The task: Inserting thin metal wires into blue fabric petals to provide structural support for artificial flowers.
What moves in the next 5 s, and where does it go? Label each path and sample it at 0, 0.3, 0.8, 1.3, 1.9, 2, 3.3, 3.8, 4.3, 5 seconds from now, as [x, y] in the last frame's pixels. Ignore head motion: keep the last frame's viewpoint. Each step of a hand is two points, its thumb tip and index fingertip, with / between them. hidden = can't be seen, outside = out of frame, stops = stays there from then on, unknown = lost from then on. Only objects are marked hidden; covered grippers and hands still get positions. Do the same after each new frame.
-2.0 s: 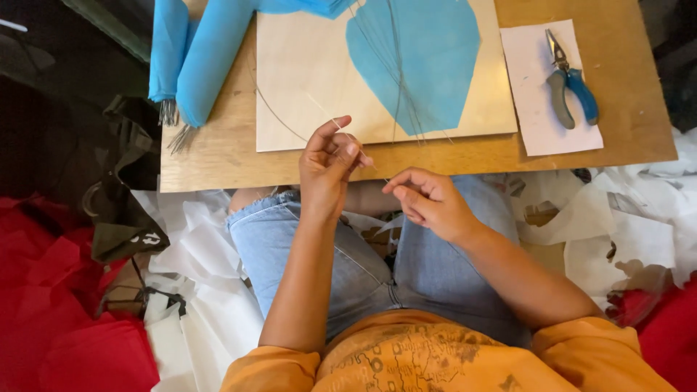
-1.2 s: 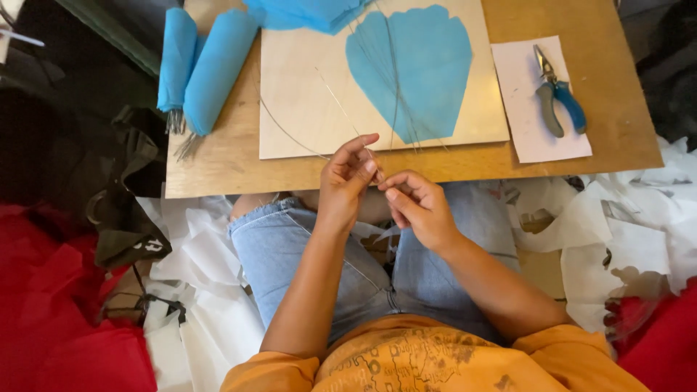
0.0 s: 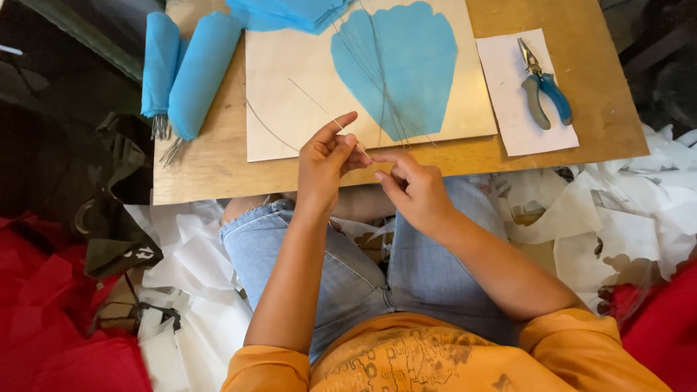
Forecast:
thin metal wire: [344, 130] [346, 122] [353, 114] [346, 117] [372, 115] [376, 119] [411, 159] [489, 60] [469, 66] [467, 70]
left hand: [350, 138]/[352, 116] [352, 133]/[352, 110] [358, 123]/[363, 105] [349, 119]/[355, 120] [387, 145]/[385, 113] [387, 144]/[382, 113] [411, 161]/[405, 137] [344, 98]/[347, 85] [379, 50]/[368, 52] [379, 64]/[370, 70]
right hand: [381, 172]/[374, 158] [382, 174]/[372, 166] [384, 170]/[369, 174] [387, 158]/[381, 144] [403, 164]/[387, 170] [408, 167]/[390, 173] [445, 205]/[433, 202] [505, 119]/[499, 108] [474, 134]/[472, 122] [471, 133]/[468, 123]

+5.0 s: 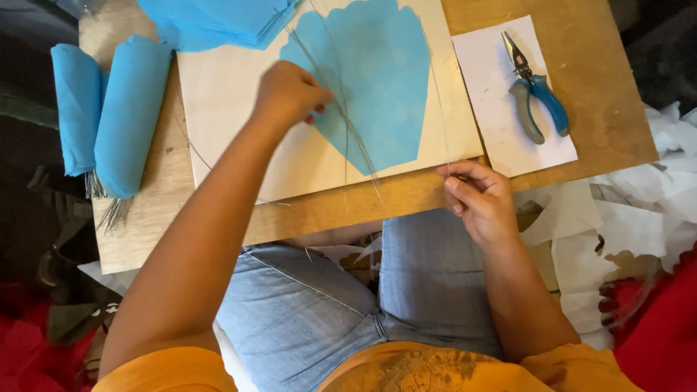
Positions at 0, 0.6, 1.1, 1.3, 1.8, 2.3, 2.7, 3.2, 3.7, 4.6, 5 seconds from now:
thin metal wire: [440, 103] [447, 109] [449, 111] [449, 110] [440, 114] [444, 107] [446, 108] [448, 109] [463, 112] [397, 237] [387, 251]
thin metal wire: hidden hidden [312, 112] [292, 114] [287, 119] stops
thin metal wire: hidden hidden hidden hidden hidden hidden [348, 118] [351, 122] [342, 138] [319, 181] [335, 202]
left hand: [330, 99]/[319, 107] [314, 69]/[312, 78] [300, 74]/[299, 72] [283, 77]/[280, 80] [348, 121]/[332, 122] [354, 175]/[366, 178] [360, 183]/[367, 187] [367, 187]/[372, 192] [372, 95]/[400, 84] [319, 183]/[312, 166] [366, 247]/[356, 230]
right hand: [451, 184]/[446, 170] [456, 183]/[450, 171] [458, 186]/[453, 174] [458, 186]/[452, 174] [451, 187]/[446, 175] [452, 181]/[446, 170] [453, 181]/[448, 170] [454, 183]/[449, 172] [470, 185]/[463, 175] [409, 268]/[407, 260] [400, 277]/[399, 270]

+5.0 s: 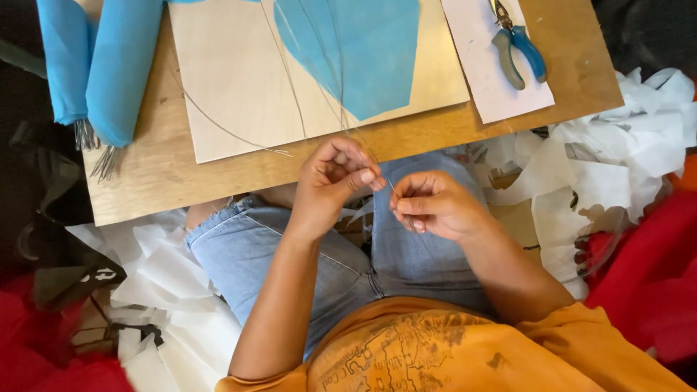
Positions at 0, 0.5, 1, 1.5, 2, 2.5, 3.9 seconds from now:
thin metal wire: [389, 183] [387, 180] [381, 179] [370, 180] [368, 185] [374, 182] [368, 193]
thin metal wire: [343, 126] [342, 125] [339, 131] [318, 134] [327, 138] [337, 138] [336, 157]
left hand: [372, 170]/[362, 154] [366, 163]/[356, 150] [353, 156]/[347, 149] [315, 131]/[316, 130] [326, 126]/[327, 122] [338, 142]/[330, 127] [328, 143]/[313, 106]
right hand: [401, 206]/[399, 201] [395, 202]/[394, 198] [388, 203]/[389, 199] [384, 218]/[385, 214] [386, 219]/[385, 217] [386, 215]/[388, 210] [396, 238]/[394, 238]

